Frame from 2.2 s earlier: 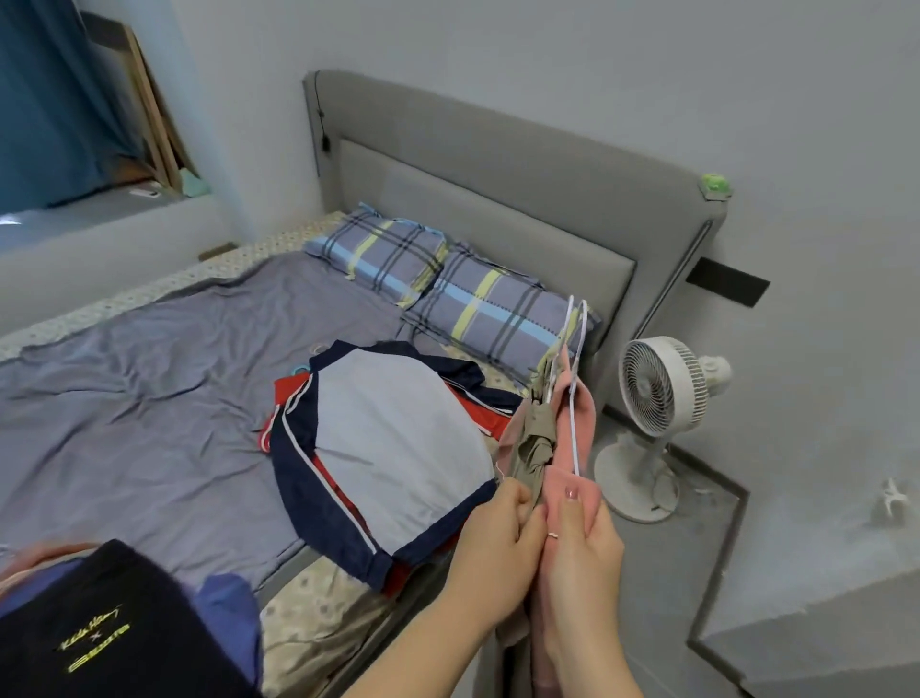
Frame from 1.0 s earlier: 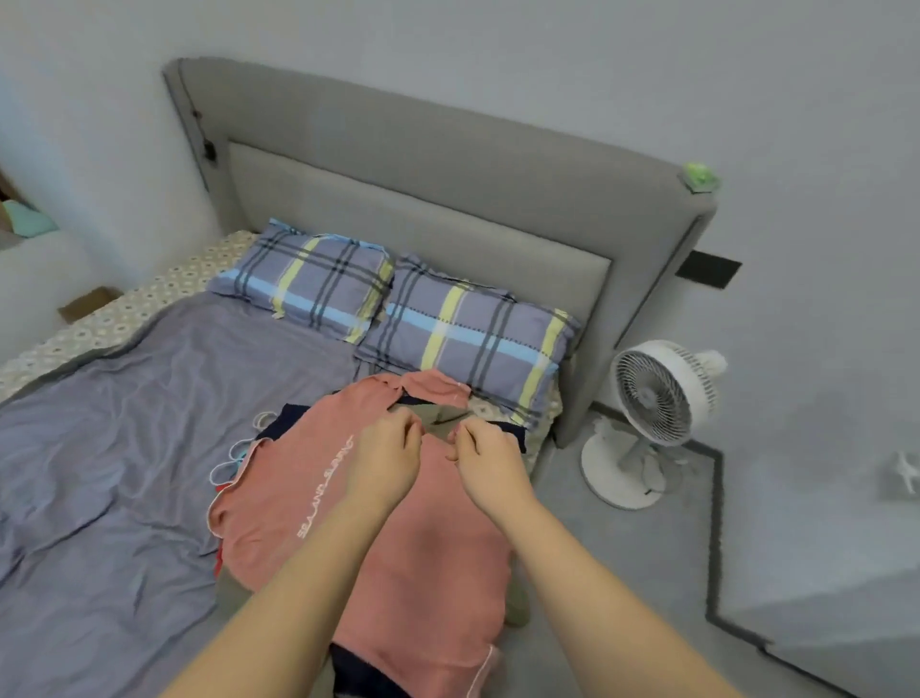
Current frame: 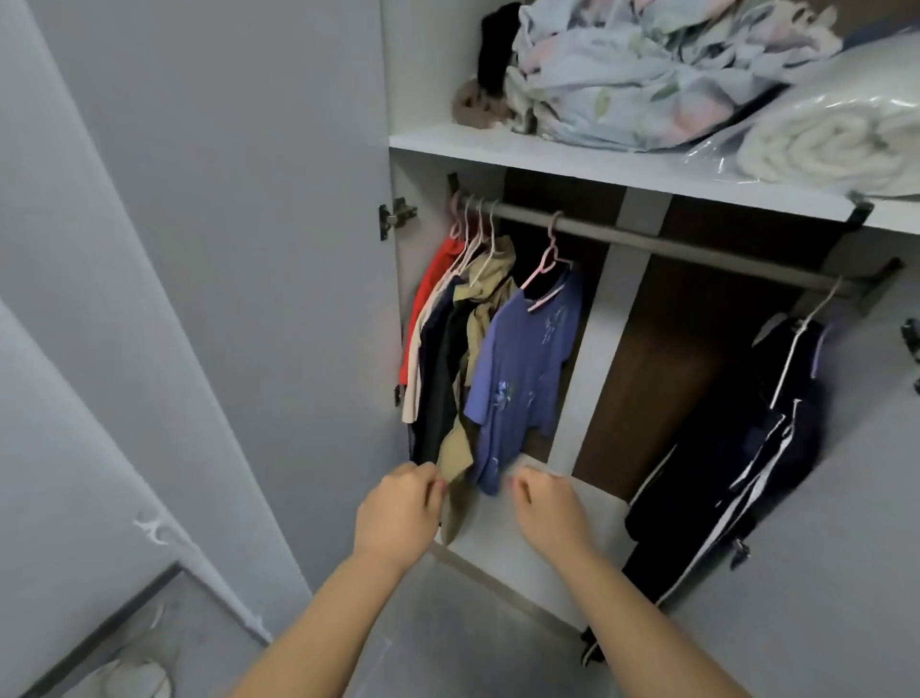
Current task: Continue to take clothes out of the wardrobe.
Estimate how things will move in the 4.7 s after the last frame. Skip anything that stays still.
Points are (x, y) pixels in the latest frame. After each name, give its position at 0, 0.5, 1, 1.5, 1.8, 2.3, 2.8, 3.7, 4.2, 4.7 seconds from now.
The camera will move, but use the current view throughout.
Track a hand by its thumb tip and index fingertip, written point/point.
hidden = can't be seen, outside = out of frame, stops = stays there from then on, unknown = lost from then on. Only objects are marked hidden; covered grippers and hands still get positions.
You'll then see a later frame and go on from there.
blue embroidered top on pink hanger: (520, 367) (520, 367) (523, 366) (521, 367) (544, 381) (552, 425) (494, 459) (413, 592) outside outside
navy striped track pants on white hanger: (726, 461) (726, 461) (705, 458) (704, 447) (662, 447) (585, 408) (530, 424) (452, 525) outside hidden
left hand: (438, 474)/(436, 489) (490, 364)/(491, 353) (521, 323)/(506, 306) (523, 306)/(512, 301) (564, 310)/(562, 320) (594, 291)/(591, 306) (538, 327)/(542, 343) (417, 414)/(424, 437) outside unknown
right hand: (513, 478)/(518, 500) (565, 402)/(569, 407) (734, 417)/(770, 414) (740, 388)/(756, 399) (680, 365)/(686, 371) (624, 298)/(620, 308) (547, 342)/(542, 352) (421, 431)/(445, 455) outside unknown

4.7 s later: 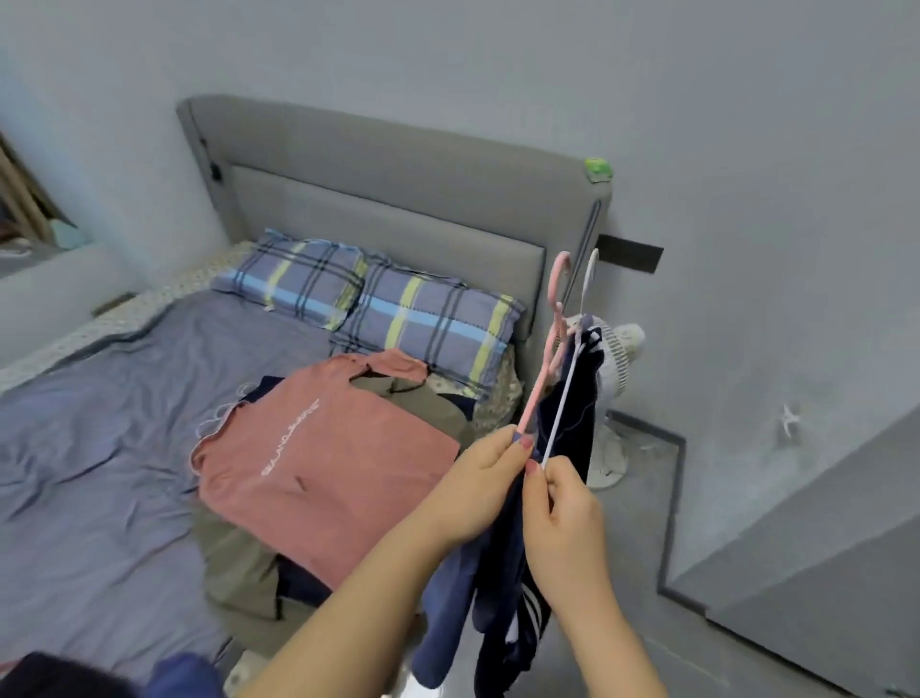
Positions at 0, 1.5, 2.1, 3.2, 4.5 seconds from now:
blue embroidered top on pink hanger: (453, 590) outside hidden hidden outside
navy striped track pants on white hanger: (525, 568) outside outside outside outside
left hand: (532, 435)/(536, 469) outside unknown
right hand: (530, 464)/(545, 504) outside unknown

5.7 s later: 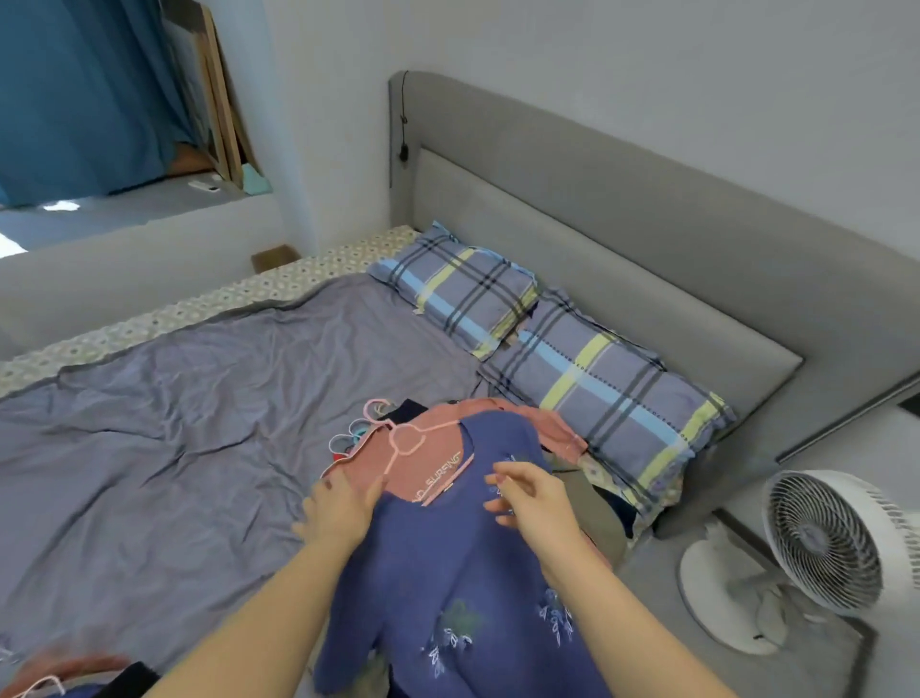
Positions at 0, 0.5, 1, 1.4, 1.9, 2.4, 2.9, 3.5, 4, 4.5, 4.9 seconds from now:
blue embroidered top on pink hanger: (460, 576) (518, 579) stops
left hand: (381, 474)/(351, 478) (418, 492)/(418, 496) (793, 580)/(780, 589) outside unknown
right hand: (504, 480)/(492, 468) (578, 493)/(565, 495) outside unknown

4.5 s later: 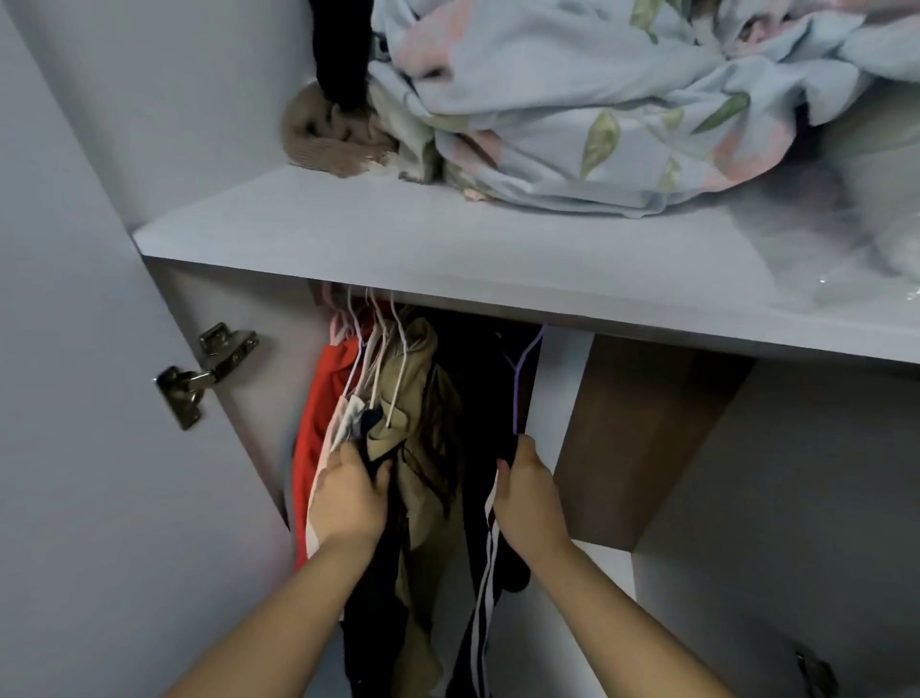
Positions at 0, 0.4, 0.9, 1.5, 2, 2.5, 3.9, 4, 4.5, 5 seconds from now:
navy striped track pants on purple hanger: (496, 525) (510, 528) (538, 518) (520, 535) (493, 604) outside hidden hidden hidden hidden
khaki and black jacket on hanger: (417, 461) (423, 466) (440, 477) (462, 478) (457, 508) outside hidden hidden hidden hidden
left hand: (384, 465)/(354, 460) (388, 464)/(374, 446) (453, 454)/(451, 435) (489, 430)/(505, 445) (469, 532)/(488, 559) outside unknown
right hand: (501, 457)/(505, 444) (534, 466)/(533, 450) (552, 471)/(541, 444) (515, 472)/(507, 435) (475, 534)/(456, 558) outside unknown

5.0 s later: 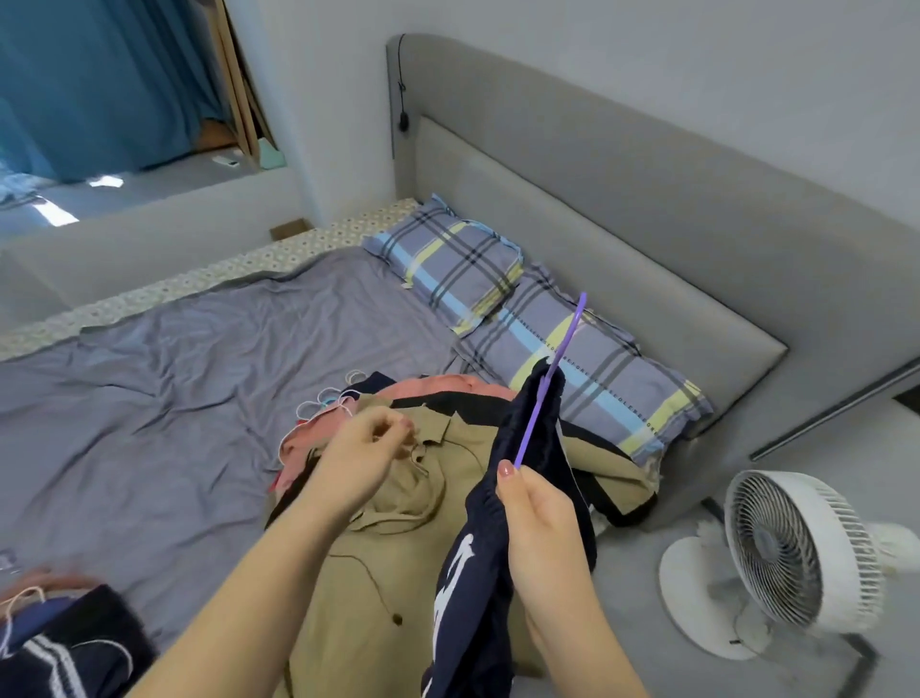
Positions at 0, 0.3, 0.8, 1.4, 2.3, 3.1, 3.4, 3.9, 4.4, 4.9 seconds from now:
navy striped track pants on purple hanger: (496, 561) (492, 603) outside outside outside outside outside hidden hidden hidden
left hand: (405, 422)/(414, 436) (503, 472)/(498, 507) outside unknown
right hand: (499, 462)/(520, 518) (505, 496)/(521, 556) (518, 688)/outside outside unknown

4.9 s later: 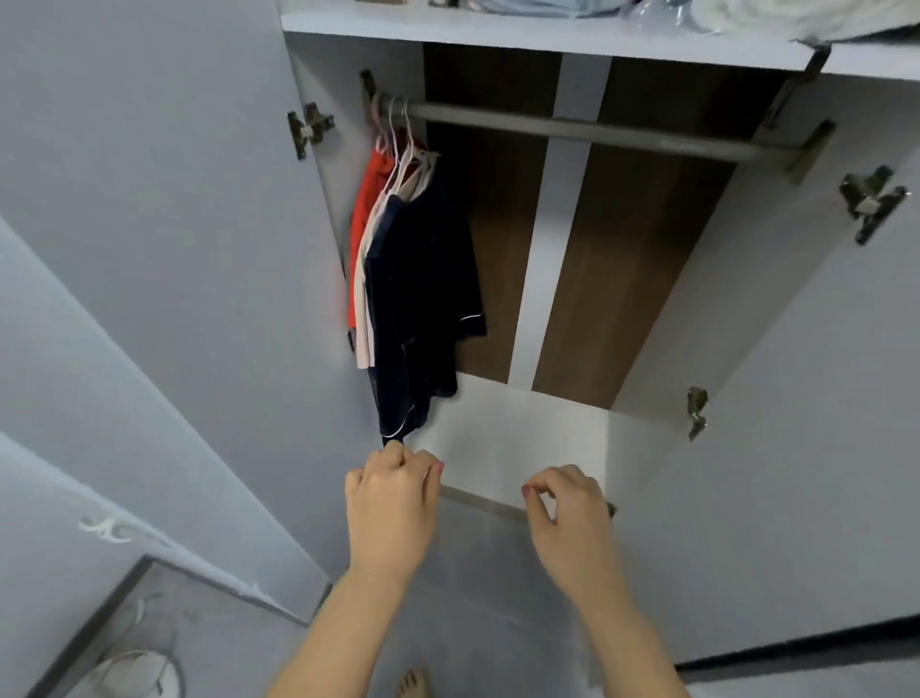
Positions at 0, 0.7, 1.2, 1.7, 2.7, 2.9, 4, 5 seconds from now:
navy pajama top on hanger: (420, 295) (420, 295) (420, 295) (444, 315) (470, 299) (468, 299) (459, 342) (380, 571)
white garment on hanger: hidden hidden hidden hidden (418, 248) (407, 249) (427, 213) (319, 485)
left hand: (429, 474)/(432, 480) (380, 269)/(377, 268) (396, 223)/(377, 211) (431, 218)/(422, 212) (428, 197)/(420, 210) (416, 185)/(413, 197) (438, 197)/(440, 209) (344, 520)/(360, 545)
right hand: (530, 491)/(522, 497) (460, 315)/(455, 316) (466, 230)/(460, 228) (440, 199)/(441, 200) (461, 189)/(453, 191) (460, 179)/(452, 181) (438, 195)/(437, 211) (343, 501)/(372, 516)

